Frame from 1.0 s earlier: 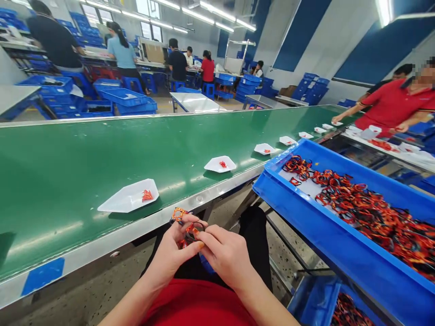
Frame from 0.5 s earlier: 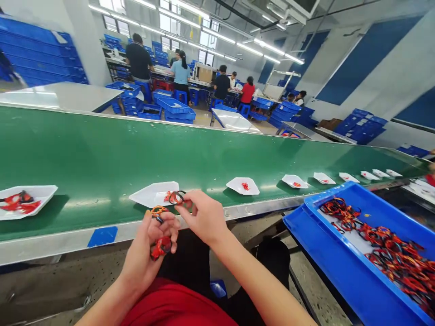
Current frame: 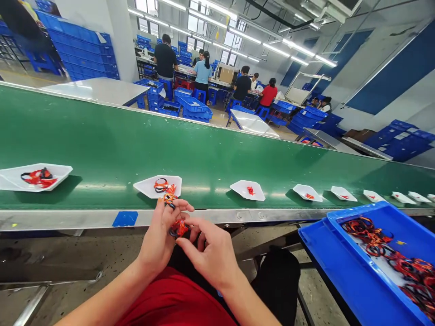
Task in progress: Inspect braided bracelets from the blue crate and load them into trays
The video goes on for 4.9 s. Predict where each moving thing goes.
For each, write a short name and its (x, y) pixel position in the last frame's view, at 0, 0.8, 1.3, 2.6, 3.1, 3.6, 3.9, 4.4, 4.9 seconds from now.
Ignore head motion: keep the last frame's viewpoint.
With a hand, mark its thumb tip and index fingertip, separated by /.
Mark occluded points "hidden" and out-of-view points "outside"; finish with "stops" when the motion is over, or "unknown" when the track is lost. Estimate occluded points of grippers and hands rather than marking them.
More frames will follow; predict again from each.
bunch of orange and black braided bracelets: (170, 201) (173, 206) (197, 217) hidden (230, 229) (229, 228) (229, 231) (227, 230) (221, 227)
orange and black braided bracelet: (179, 229) (203, 230) (225, 186) stops
orange and black braided bracelet: hidden hidden hidden hidden hidden (249, 216) (255, 215) (266, 218) (252, 205)
left hand: (166, 201)/(186, 206) (169, 201)/(191, 204) (193, 212)/(220, 224) unknown
right hand: (182, 239)/(184, 225) (205, 234)/(204, 221) (226, 222)/(224, 208) (387, 221)/(379, 222) (226, 228)/(229, 218) (243, 224)/(247, 202) (254, 220)/(251, 207) (273, 215)/(257, 215) (260, 201)/(245, 203)

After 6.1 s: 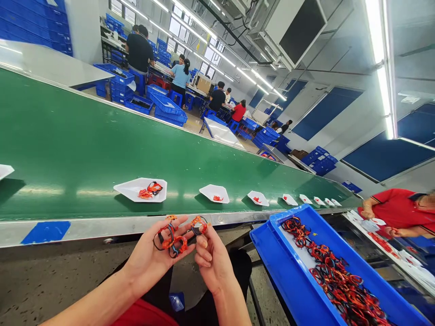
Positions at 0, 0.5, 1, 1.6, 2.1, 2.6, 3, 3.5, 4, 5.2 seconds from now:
bunch of orange and black braided bracelets: (170, 239) (172, 240) (171, 244) (173, 244) (170, 242) (166, 239) (166, 244) (172, 240) (172, 242) (171, 227)
orange and black braided bracelet: (198, 226) (197, 227) (189, 229) (194, 232) (189, 215) (156, 189) stops
orange and black braided bracelet: hidden hidden hidden hidden hidden hidden (179, 244) (204, 234) (198, 236) (139, 191)
left hand: (175, 223)/(184, 217) (177, 225)/(188, 220) (178, 229)/(184, 227) (178, 228)/(187, 225) (174, 226)/(185, 222) (168, 222)/(179, 216) (171, 226)/(181, 220) (173, 227)/(184, 222) stops
right hand: (209, 224)/(201, 232) (202, 228)/(192, 236) (186, 240)/(180, 237) (205, 225)/(197, 232) (196, 210)/(190, 223) (179, 222)/(178, 213) (184, 247)/(184, 233) (210, 238)/(205, 233) (201, 245)/(216, 225) (174, 259)/(172, 256)

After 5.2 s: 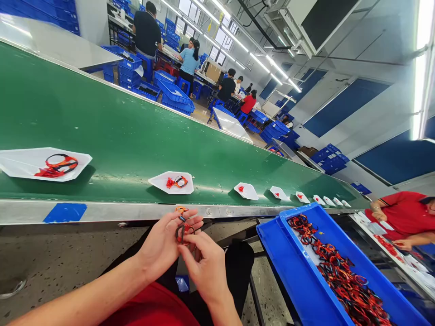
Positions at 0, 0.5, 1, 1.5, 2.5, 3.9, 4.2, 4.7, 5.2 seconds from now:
bunch of orange and black braided bracelets: (181, 216) (186, 218) (186, 218) (189, 224) (205, 237) (208, 205) (200, 217) (196, 220) (192, 217)
orange and black braided bracelet: (184, 235) (208, 239) (215, 231) (186, 174) stops
orange and black braided bracelet: hidden hidden hidden hidden hidden (240, 190) (239, 202) (233, 203) (224, 184)
left hand: (183, 215)/(196, 211) (195, 228)/(201, 221) (191, 224)/(199, 220) (193, 234)/(200, 229) (213, 246)/(213, 249) (207, 191)/(214, 190) (198, 201)/(203, 200) (194, 203)/(199, 202) (189, 201)/(196, 200)
right hand: (185, 247)/(182, 244) (215, 232)/(207, 242) (221, 226)/(213, 232) (243, 216)/(243, 204) (319, 247)/(318, 247) (242, 194)/(242, 181) (244, 202)/(243, 195) (247, 205)/(236, 195) (232, 184)/(226, 178)

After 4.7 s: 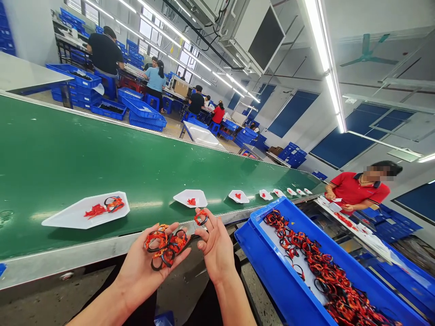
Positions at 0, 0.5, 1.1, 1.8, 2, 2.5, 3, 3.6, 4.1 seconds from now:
bunch of orange and black braided bracelets: (167, 244) (161, 242) (157, 249) (161, 251) (162, 251) (161, 251) (161, 246) stops
orange and black braided bracelet: (201, 217) (194, 199) (151, 201) stops
orange and black braided bracelet: hidden hidden (174, 240) (195, 238) (196, 238) (208, 201) (196, 201) stops
orange and black braided bracelet: hidden hidden hidden hidden hidden hidden (175, 268) (210, 250) (222, 206)
left hand: (163, 227)/(169, 224) (156, 225)/(165, 222) (160, 229)/(172, 225) (164, 231)/(176, 227) (165, 233)/(177, 228) (163, 230)/(176, 226) (166, 232)/(178, 229) (165, 232)/(176, 228) (163, 230)/(175, 226)
right hand: (217, 216)/(206, 208) (202, 197)/(197, 192) (177, 251)/(172, 244) (206, 237)/(204, 245) (206, 238)/(204, 246) (209, 200)/(210, 199) (184, 258)/(180, 265) (207, 249)/(199, 248) (223, 205)/(221, 208)

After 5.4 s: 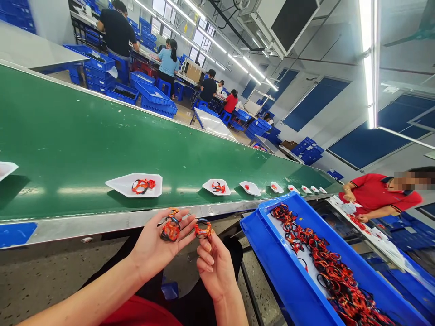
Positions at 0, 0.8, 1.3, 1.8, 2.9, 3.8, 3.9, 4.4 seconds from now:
bunch of orange and black braided bracelets: (171, 226) (169, 227) (167, 226) (170, 225) (175, 219) (180, 218) stops
orange and black braided bracelet: (203, 229) (197, 236) (234, 189) (199, 188) stops
orange and black braided bracelet: (170, 232) (168, 231) (167, 230) (171, 232) (197, 235) (195, 242) stops
left hand: (175, 213)/(184, 210) (174, 213)/(184, 210) (172, 212)/(181, 209) (174, 213)/(185, 211) (181, 216)/(188, 216) (199, 237)/(197, 232) (199, 235)/(199, 233) (195, 230)/(194, 232)
right hand: (211, 232)/(206, 235) (205, 238)/(202, 245) (234, 193)/(232, 192) (174, 246)/(173, 237) (205, 234)/(201, 244) (200, 238)/(195, 247) stops

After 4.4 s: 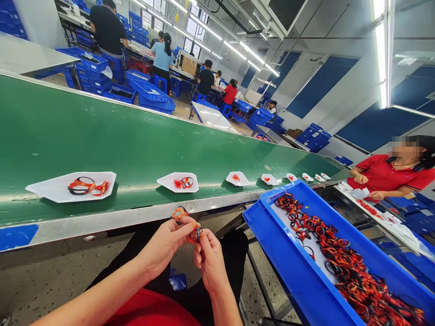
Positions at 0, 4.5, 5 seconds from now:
right hand: (201, 233)/(197, 240) outside (318, 253)/(318, 258)

